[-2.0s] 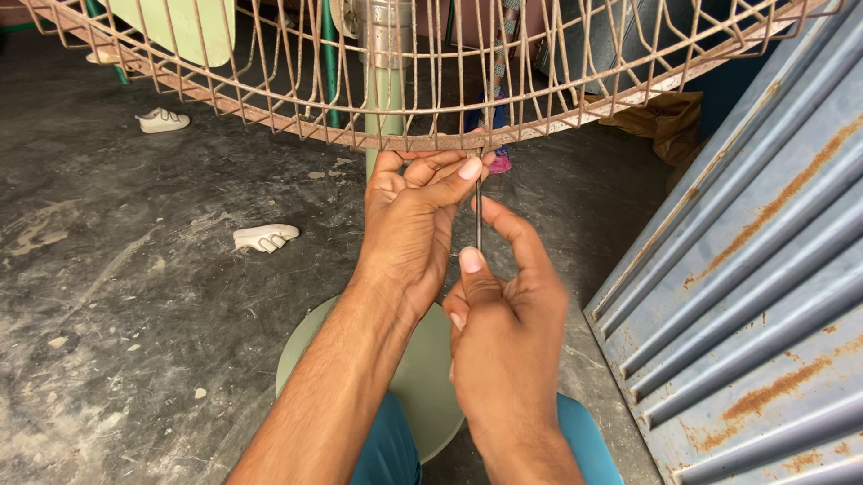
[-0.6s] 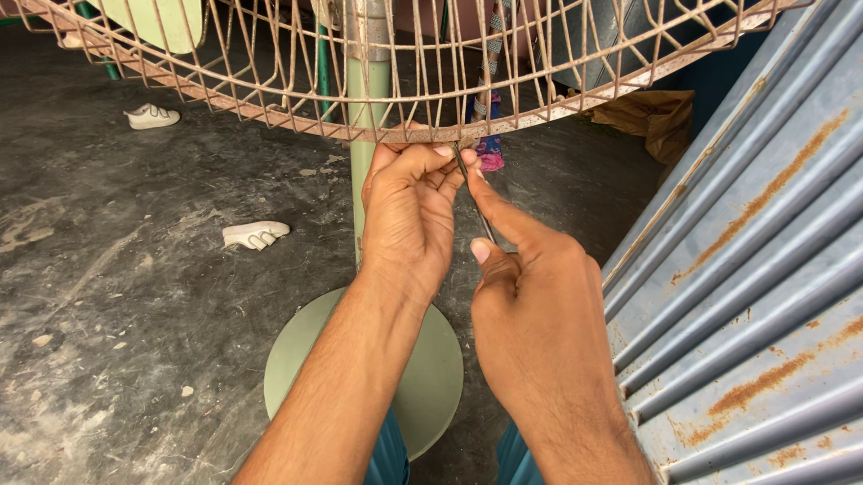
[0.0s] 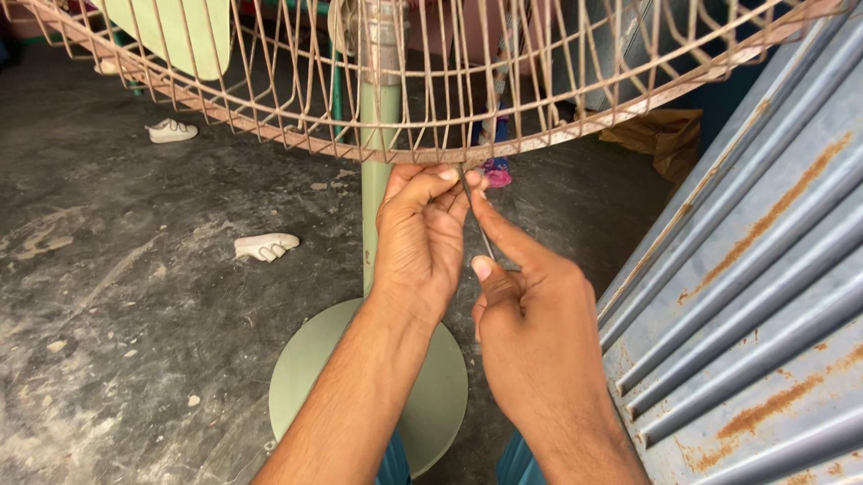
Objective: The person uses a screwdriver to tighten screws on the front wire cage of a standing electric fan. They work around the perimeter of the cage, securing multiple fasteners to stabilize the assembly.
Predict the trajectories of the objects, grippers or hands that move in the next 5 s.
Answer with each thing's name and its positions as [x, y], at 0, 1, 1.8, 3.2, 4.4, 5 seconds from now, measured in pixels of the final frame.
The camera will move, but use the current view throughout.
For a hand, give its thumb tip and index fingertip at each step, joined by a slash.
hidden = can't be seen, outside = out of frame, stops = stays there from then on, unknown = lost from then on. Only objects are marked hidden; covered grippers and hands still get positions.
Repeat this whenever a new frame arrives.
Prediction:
screwdriver with black handle: [487, 245] [557, 190] [562, 187] [506, 191] [526, 195] [545, 189]
left hand: [448, 171]/[435, 161] [451, 162]/[461, 170] [456, 178]/[472, 174] [340, 128]/[343, 126] outside outside
right hand: [483, 274]/[480, 196] [526, 136]/[510, 145] [526, 135]/[519, 151] [443, 177]/[468, 145] [454, 177]/[473, 168] [467, 169]/[503, 165]

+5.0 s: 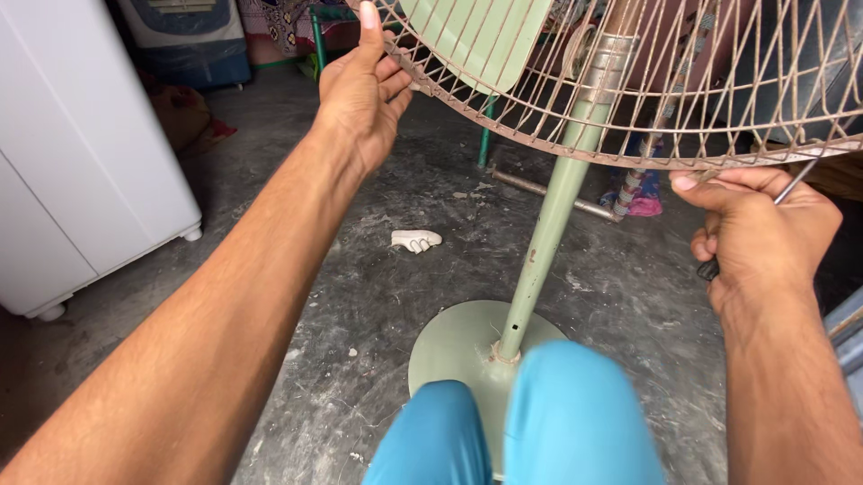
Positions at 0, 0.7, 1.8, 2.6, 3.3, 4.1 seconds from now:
screwdriver with black handle: [774, 203] [471, 249] [391, 151] [382, 131] [385, 145] [366, 116]
left hand: [372, 14]/[400, 36] [373, 18]/[399, 47] [356, 14]/[393, 33] [346, 14]/[371, 37] [346, 5]/[371, 39] [349, 23]/[364, 41]
right hand: [684, 180]/[727, 178] [447, 252]/[444, 267] [387, 113]/[372, 114] [370, 132]/[397, 91] [383, 153]/[393, 100] [355, 113]/[370, 70]

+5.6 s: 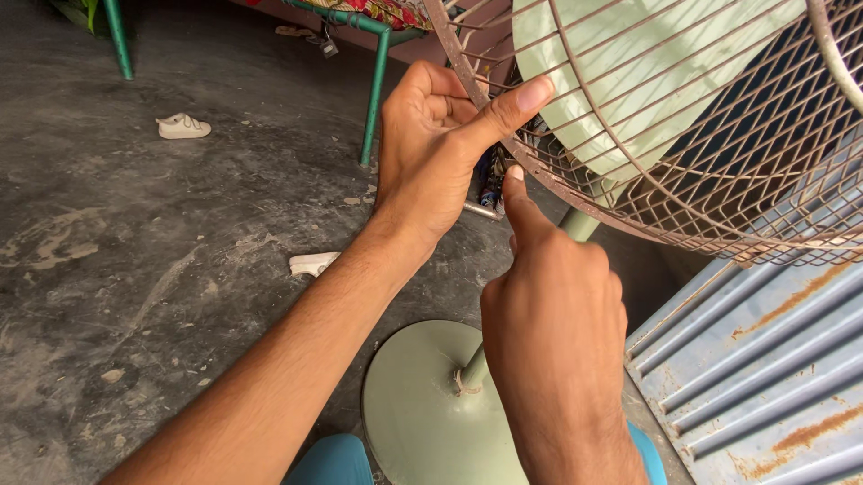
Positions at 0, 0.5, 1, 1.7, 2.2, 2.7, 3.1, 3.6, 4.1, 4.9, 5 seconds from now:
screwdriver with black handle: hidden [580, 304] [637, 211] [599, 155] [569, 112] hidden hidden hidden hidden hidden hidden
left hand: [540, 97]/[482, 97] [540, 86]/[486, 87] [551, 91]/[476, 63] outside outside outside unknown
right hand: [531, 283]/[517, 176] [560, 311]/[565, 273] [607, 226]/[612, 189] [860, 157]/outside [530, 139]/[526, 75] unknown

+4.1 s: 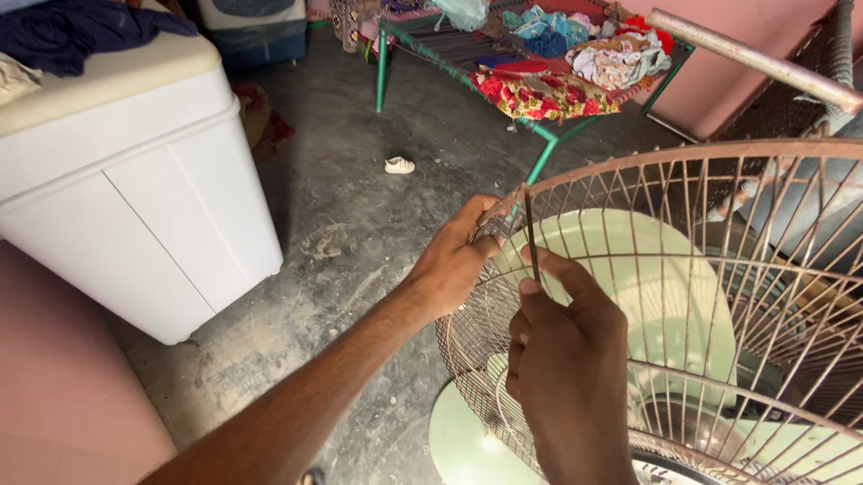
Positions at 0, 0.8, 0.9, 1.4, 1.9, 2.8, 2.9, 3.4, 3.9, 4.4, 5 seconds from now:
screwdriver with black handle: [535, 273] [515, 256] [517, 262] [513, 255] [497, 244] [511, 259] [510, 259] [508, 243] [485, 240] [464, 240] [515, 264]
left hand: [502, 235]/[510, 214] [504, 222]/[507, 217] [504, 224]/[504, 220] [501, 224]/[503, 210] [490, 210]/[505, 216] [516, 210]/[495, 221] [513, 209]/[494, 221] [498, 187]/[497, 221] [503, 186]/[484, 228] [490, 185]/[478, 230] [508, 203]/[486, 233]
right hand: [524, 284]/[520, 263] [514, 271]/[518, 246] [514, 275]/[516, 253] [513, 275]/[516, 271] [484, 260]/[503, 239] [497, 268]/[510, 250] [496, 273]/[510, 251] [495, 262]/[512, 241] [470, 248]/[481, 244] [446, 240]/[470, 234] [510, 270]/[516, 296]

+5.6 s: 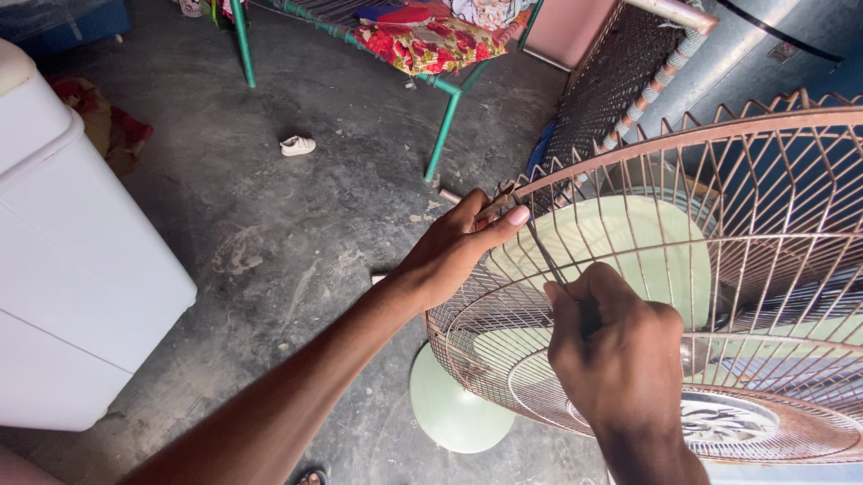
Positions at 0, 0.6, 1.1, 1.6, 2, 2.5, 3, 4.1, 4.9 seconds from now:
screwdriver with black handle: [557, 275] [529, 277] [499, 274] [532, 263] [535, 279] [573, 127] [567, 125] [525, 169] [496, 163]
left hand: [521, 216]/[486, 237] [477, 191]/[481, 239] [481, 201]/[480, 242] [492, 194]/[485, 237] [495, 201]/[500, 223] [525, 184]/[509, 193] [515, 201]/[514, 182] [513, 194]/[515, 197] [515, 190]/[512, 200]
right hand: [558, 289]/[571, 311] [521, 286]/[529, 318] [489, 290]/[512, 240] [552, 303]/[526, 234] [532, 306]/[531, 242] [573, 160]/[572, 125] [563, 166]/[576, 120] [534, 182]/[529, 172] [555, 168]/[525, 149]

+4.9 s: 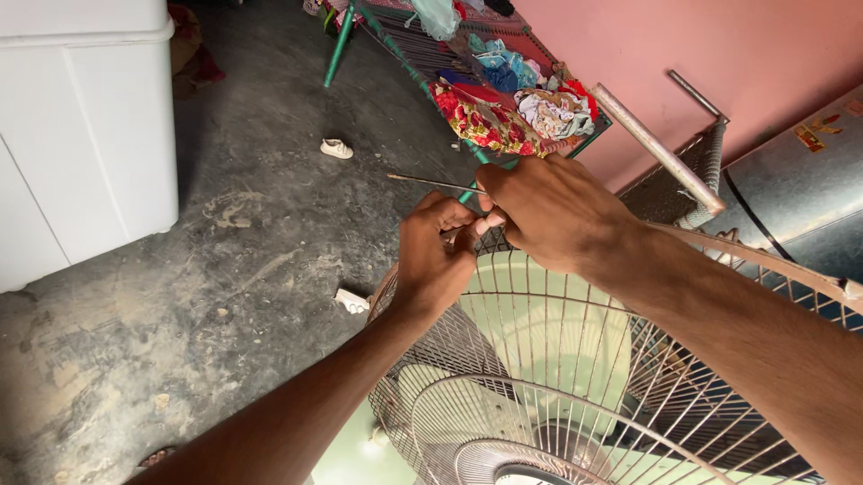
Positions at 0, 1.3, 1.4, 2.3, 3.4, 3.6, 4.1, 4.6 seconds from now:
screwdriver with black handle: [479, 191] [584, 64] [587, 83] [448, 286] [476, 262] [480, 265] [477, 258] [477, 272]
left hand: [485, 223]/[479, 229] [487, 217]/[480, 223] [485, 218]/[479, 221] [459, 197]/[468, 224] [475, 227]/[486, 211] [476, 236]/[488, 214] [480, 219]/[486, 216] [483, 241]/[487, 222]
right hand: [523, 216]/[506, 192] [569, 86]/[554, 90] [599, 87]/[569, 105] [444, 280]/[448, 260] [466, 269]/[475, 255] [471, 271]/[478, 259] [465, 264]/[468, 255] [475, 289]/[472, 278]

